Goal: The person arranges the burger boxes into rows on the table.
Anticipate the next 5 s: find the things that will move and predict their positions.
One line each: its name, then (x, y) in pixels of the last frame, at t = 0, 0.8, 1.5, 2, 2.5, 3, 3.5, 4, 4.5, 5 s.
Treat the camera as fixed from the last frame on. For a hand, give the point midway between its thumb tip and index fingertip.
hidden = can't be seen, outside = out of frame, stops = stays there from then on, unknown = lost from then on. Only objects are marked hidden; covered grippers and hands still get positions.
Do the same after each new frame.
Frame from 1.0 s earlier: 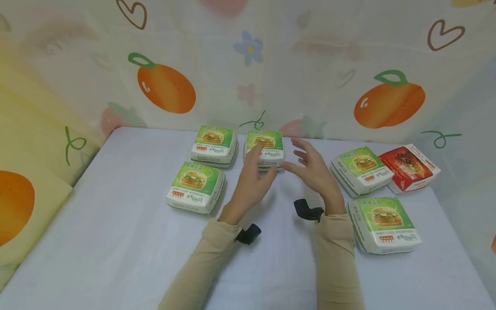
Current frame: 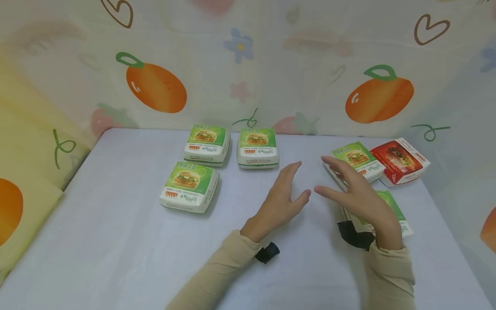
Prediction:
green and white burger box: (389, 209) (389, 209) (389, 209) (369, 215) (360, 211) (347, 209) (331, 207) (318, 205) (301, 202) (289, 200)
left hand: (301, 176) (330, 199) (347, 218) (345, 219) (338, 214) (323, 212) (306, 210) (291, 209) (276, 205) (264, 203)
right hand: (313, 172) (362, 187) (379, 197) (376, 201) (368, 198) (357, 198) (340, 197) (326, 195) (313, 194) (300, 202)

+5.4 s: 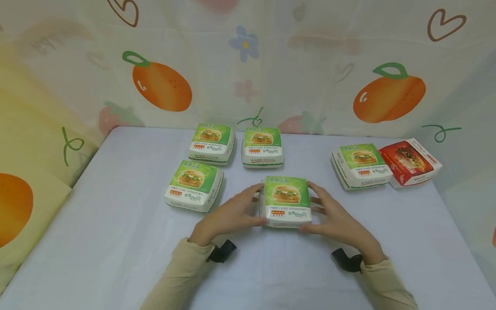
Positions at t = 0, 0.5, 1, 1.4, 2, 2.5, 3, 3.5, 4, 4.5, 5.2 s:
green and white burger box: (286, 201) (276, 201) (264, 197) (261, 197) (258, 197) stops
left hand: (261, 202) (253, 198) (243, 192) (237, 191) (235, 191) (234, 191) (233, 191) (233, 189) (235, 188) (254, 187) (299, 183)
right hand: (297, 203) (286, 201) (274, 198) (273, 199) (271, 200) (270, 201) (270, 201) (274, 201) (284, 196) (297, 189) (329, 175)

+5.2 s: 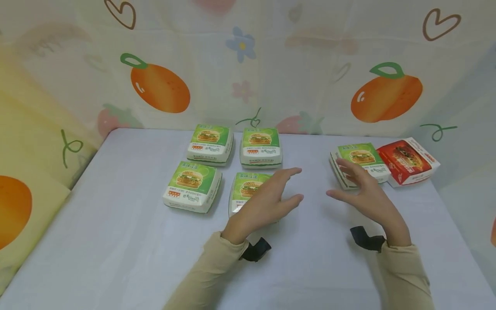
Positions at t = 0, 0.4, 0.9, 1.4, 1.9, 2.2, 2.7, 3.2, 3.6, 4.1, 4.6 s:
green and white burger box: (360, 163) (360, 163) (360, 163) (360, 163) (360, 164) (355, 163) (347, 162) (336, 159) (330, 156) (325, 154) (320, 153)
left hand: (297, 183) (314, 180) (328, 181) (335, 178) (342, 177) (339, 176) (330, 174) (319, 170) (314, 168) (308, 166) (305, 166)
right hand: (327, 174) (343, 169) (365, 162) (374, 163) (372, 168) (367, 168) (360, 167) (350, 167) (344, 168) (338, 170) (334, 171)

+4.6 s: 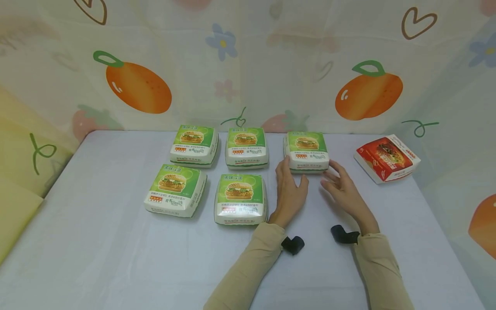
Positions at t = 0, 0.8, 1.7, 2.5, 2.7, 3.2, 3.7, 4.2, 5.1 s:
right hand: (320, 170) (317, 169) (315, 170) (313, 170) (313, 171) (312, 171) (313, 171) (316, 170) (349, 162)

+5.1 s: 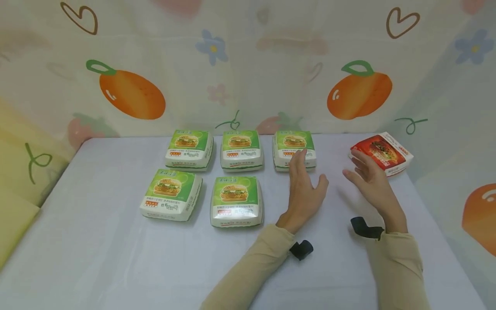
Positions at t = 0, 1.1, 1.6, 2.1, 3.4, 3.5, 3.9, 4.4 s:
red and white burger box: (381, 154) (381, 154) (378, 156) (377, 158) (362, 169) (360, 171) (359, 177) (352, 186)
left hand: (310, 161) (342, 158) (346, 165) (347, 172) (344, 174) (343, 175) (339, 180) (332, 187)
right hand: (342, 160) (380, 141) (388, 142) (387, 149) (374, 164) (373, 166) (374, 175) (370, 186)

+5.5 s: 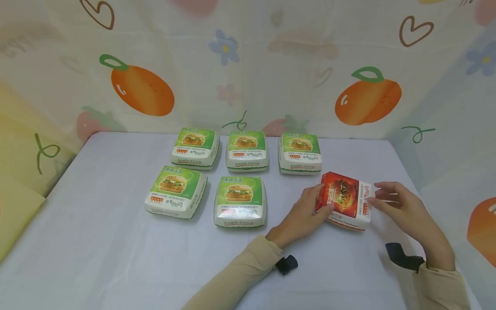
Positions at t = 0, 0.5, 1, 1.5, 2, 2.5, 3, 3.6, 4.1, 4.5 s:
red and white burger box: (345, 201) (342, 202) (339, 205) (336, 206) (329, 206) (323, 204) (319, 203) (311, 199) stops
left hand: (324, 196) (320, 194) (314, 193) (310, 192) (303, 192) (298, 192) (291, 187) (288, 185) stops
right hand: (364, 193) (357, 192) (355, 197) (349, 197) (340, 199) (335, 199) (330, 199) (321, 195) stops

